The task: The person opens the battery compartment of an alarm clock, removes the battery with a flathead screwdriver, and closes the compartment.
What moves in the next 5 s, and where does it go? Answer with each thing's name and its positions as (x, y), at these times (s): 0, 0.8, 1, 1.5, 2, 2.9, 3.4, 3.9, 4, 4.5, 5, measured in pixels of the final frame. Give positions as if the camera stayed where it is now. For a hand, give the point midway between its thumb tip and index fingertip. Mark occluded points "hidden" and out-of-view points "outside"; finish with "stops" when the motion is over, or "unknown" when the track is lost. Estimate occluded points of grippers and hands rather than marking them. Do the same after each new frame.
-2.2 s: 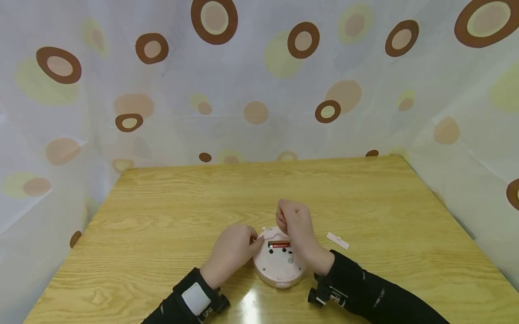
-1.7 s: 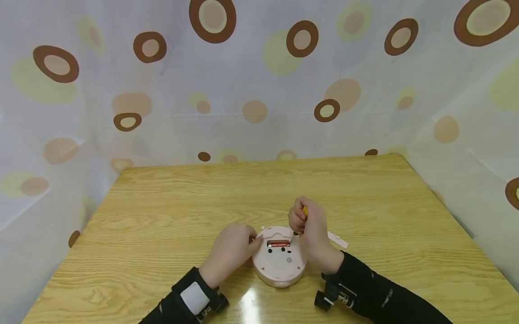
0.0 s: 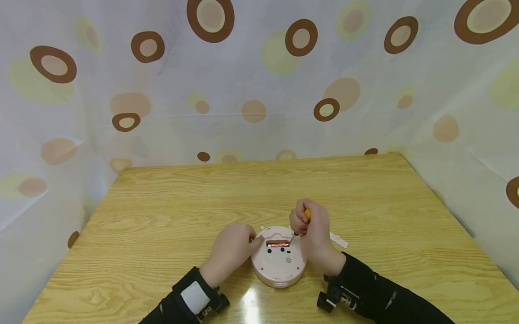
yellow-handled flathead screwdriver: (302, 227) (302, 225) (302, 225) (313, 225) (311, 222) (295, 228) (297, 227) (299, 225) (303, 224) stops
right hand: (309, 208) (292, 211) (311, 208) (331, 206) (327, 202) (301, 211) (290, 219) (306, 208) (313, 206) (323, 200) (322, 203)

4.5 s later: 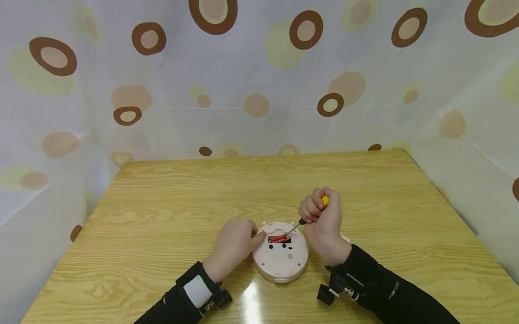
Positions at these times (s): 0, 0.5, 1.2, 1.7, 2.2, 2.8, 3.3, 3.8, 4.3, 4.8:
yellow-handled flathead screwdriver: (309, 217) (310, 220) (311, 219) (320, 214) (335, 206) (352, 204) (369, 209) (373, 213) (372, 221) (374, 223)
right hand: (326, 197) (326, 200) (323, 198) (329, 193) (338, 189) (342, 185) (356, 186) (361, 191) (363, 202) (367, 207)

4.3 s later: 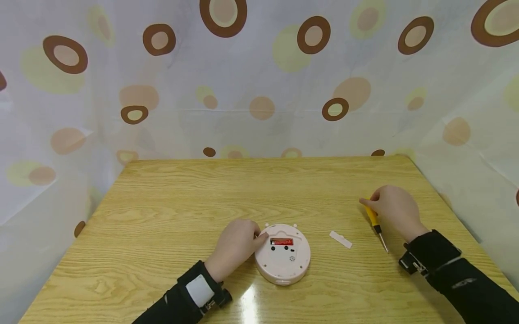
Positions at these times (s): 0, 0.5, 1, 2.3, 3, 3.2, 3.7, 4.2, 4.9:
right hand: (366, 206) (370, 211) (371, 214) (370, 212) (370, 208) (363, 210) (339, 218) (326, 228) (307, 238)

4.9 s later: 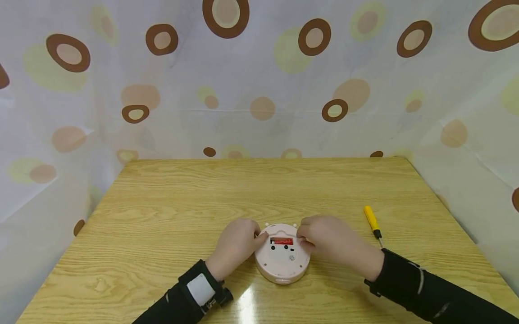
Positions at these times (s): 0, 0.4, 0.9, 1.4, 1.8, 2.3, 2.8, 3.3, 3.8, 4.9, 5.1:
right hand: (307, 238) (300, 240) (297, 238) (295, 238) (295, 238) (293, 236) (290, 239) (287, 239) (285, 238) (289, 235) (293, 234)

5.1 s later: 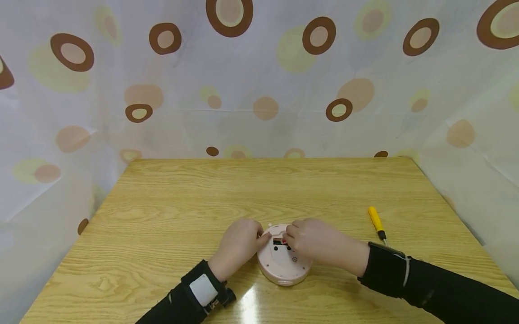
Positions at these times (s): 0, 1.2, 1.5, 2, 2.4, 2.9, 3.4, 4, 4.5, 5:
red AA battery: (290, 241) (313, 236) (324, 231) (342, 222) (352, 221) (358, 227) (360, 230) stops
right hand: (296, 235) (319, 233) (331, 228) (349, 227) (355, 224) (362, 227) (364, 231) stops

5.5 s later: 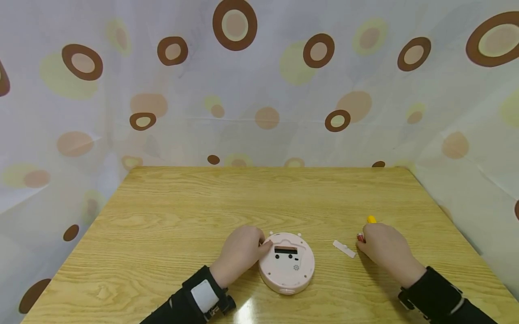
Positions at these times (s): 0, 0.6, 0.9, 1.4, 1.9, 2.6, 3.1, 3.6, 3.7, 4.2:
pale pink battery cover: (344, 248) (344, 248) (344, 248) (344, 248) (344, 248) (342, 247) (343, 246) (338, 243) (335, 242) (314, 234)
right hand: (365, 242) (365, 241) (358, 238) (349, 241) (348, 242) (344, 243) (343, 243) (340, 241) (339, 240) (323, 230)

